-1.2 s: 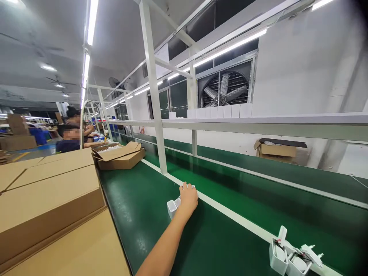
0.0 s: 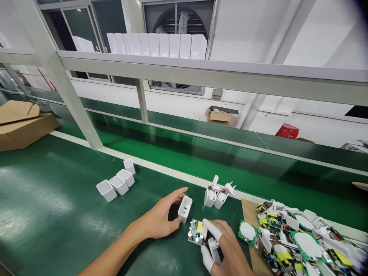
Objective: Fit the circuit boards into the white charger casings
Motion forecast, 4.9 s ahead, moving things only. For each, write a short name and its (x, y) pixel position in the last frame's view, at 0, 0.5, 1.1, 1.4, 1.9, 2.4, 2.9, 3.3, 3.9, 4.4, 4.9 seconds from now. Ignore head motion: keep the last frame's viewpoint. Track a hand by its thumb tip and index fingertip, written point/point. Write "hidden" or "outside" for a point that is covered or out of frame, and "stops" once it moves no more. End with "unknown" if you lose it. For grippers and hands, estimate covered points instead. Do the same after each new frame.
white charger casing: (185, 209) (195, 234) (197, 221) (198, 223) (200, 224) (200, 223) (202, 228) (198, 232) (195, 231) (198, 231) (202, 234)
circuit board with white plug: (197, 232) (213, 217) (206, 226) (207, 226) (210, 227) (210, 226) (209, 230) (198, 228) (195, 228) (197, 228) (201, 226)
left hand: (180, 220)/(187, 189) (194, 261)/(201, 219) (190, 226)/(202, 210) (190, 226)/(205, 211) (191, 227)/(207, 211) (193, 230)/(207, 212) (198, 237)/(209, 215) (197, 240)/(203, 205) (197, 241)/(199, 197) (196, 240)/(197, 219) (203, 251)/(203, 202)
right hand: (212, 243)/(204, 221) (223, 230)/(224, 211) (217, 243)/(212, 216) (219, 244)/(217, 215) (222, 245)/(217, 214) (221, 244)/(216, 212) (216, 247)/(215, 214) (209, 241)/(201, 222) (207, 243)/(196, 227) (207, 242)/(197, 229) (213, 227)/(200, 224)

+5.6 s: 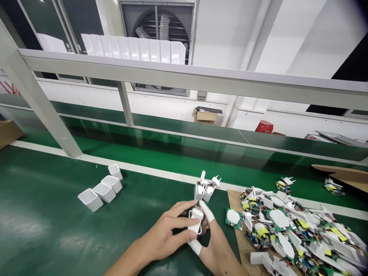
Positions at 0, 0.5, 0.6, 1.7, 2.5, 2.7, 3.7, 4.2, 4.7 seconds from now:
white charger casing: (195, 223) (191, 224) (189, 217) hidden (193, 190) stops
white charger casing: (115, 172) (115, 172) (115, 172) hidden (178, 213) (179, 210) (185, 215) stops
circuit board with white plug: (196, 217) (193, 218) (190, 211) hidden (193, 186) stops
circuit board with white plug: (233, 218) (233, 218) (233, 218) hidden hidden (205, 224) (197, 219) stops
left hand: (195, 232)/(203, 223) (194, 235)/(197, 227) (192, 225)/(192, 219) (126, 172)/(121, 167) (172, 208)/(177, 189) (181, 230)/(178, 189) (181, 225)/(192, 195) stops
right hand: (194, 233)/(199, 204) (194, 243)/(196, 205) (203, 239)/(200, 204) unknown

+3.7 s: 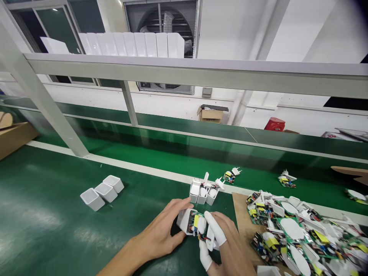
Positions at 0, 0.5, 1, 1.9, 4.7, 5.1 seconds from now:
white charger casing: (185, 220) (186, 222) (187, 222) (189, 222) hidden (189, 232)
left hand: (180, 230)/(191, 199) (182, 230)/(193, 200) (181, 231)/(193, 201) (185, 231)/(194, 201) (349, 244)/outside (187, 254)/(196, 207)

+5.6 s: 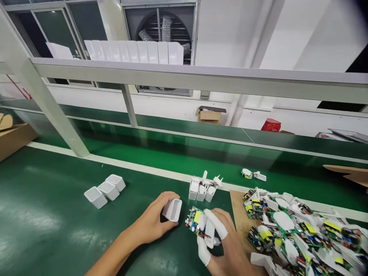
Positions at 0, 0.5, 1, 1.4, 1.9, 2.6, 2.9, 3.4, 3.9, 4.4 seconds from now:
white charger casing: (173, 210) (180, 221) (182, 223) (182, 222) (184, 223) (187, 227) (189, 219) (190, 221) (188, 225) (185, 218)
circuit board with white plug: (197, 221) (191, 223) (193, 224) (193, 223) (195, 224) (195, 227) (190, 217) (189, 218) (188, 220) (185, 214)
circuit board with white plug: (247, 173) (247, 173) (247, 173) (247, 173) (247, 173) (247, 173) (247, 173) (247, 173) (247, 173) (188, 157)
left hand: (172, 221)/(179, 200) (183, 232)/(192, 208) (186, 232)/(194, 209) (188, 232)/(195, 210) (190, 232)/(196, 210) (191, 239)/(200, 211) (187, 230)/(193, 204) (179, 218)/(183, 193) (172, 177)/(176, 171) (198, 154)/(195, 150)
right hand: (210, 234)/(206, 211) (206, 238)/(199, 214) (206, 240)/(200, 213) (206, 238)/(201, 210) (206, 237)/(202, 209) (202, 240)/(199, 214) (207, 229)/(199, 215) (199, 230)/(188, 220) (198, 231)/(186, 222) (193, 228)/(189, 219)

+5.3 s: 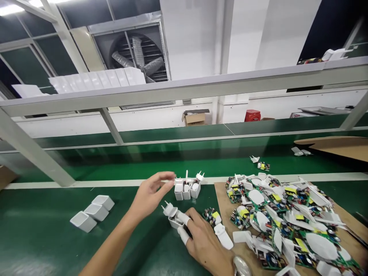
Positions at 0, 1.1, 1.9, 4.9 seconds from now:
white charger casing: (177, 220) (143, 211) (170, 219) (91, 166)
circuit board with white plug: (176, 216) hidden (168, 214) (91, 162)
left hand: (175, 182)/(176, 177) (179, 227)/(173, 202) (178, 228)/(181, 220) (191, 208)/(191, 187)
right hand: (189, 230)/(179, 222) (181, 222)/(181, 216) (183, 241)/(183, 209) unknown

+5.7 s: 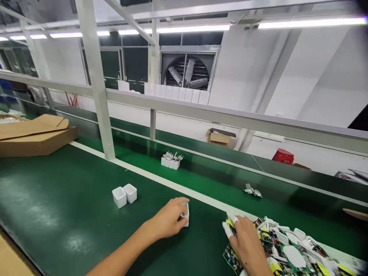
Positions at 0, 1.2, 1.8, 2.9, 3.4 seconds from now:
white charger casing: (185, 214) (189, 221) (191, 222) (192, 225) (192, 224)
circuit board with white plug: (231, 225) (205, 219) stops
left hand: (182, 217)/(183, 219) (186, 234)/(191, 203) (186, 229)/(196, 202) (189, 229)/(199, 204) (190, 230)/(199, 204)
right hand: (232, 231)/(227, 223) (216, 237)/(211, 213) (213, 241)/(208, 219) (213, 239)/(209, 215) (213, 239)/(208, 216)

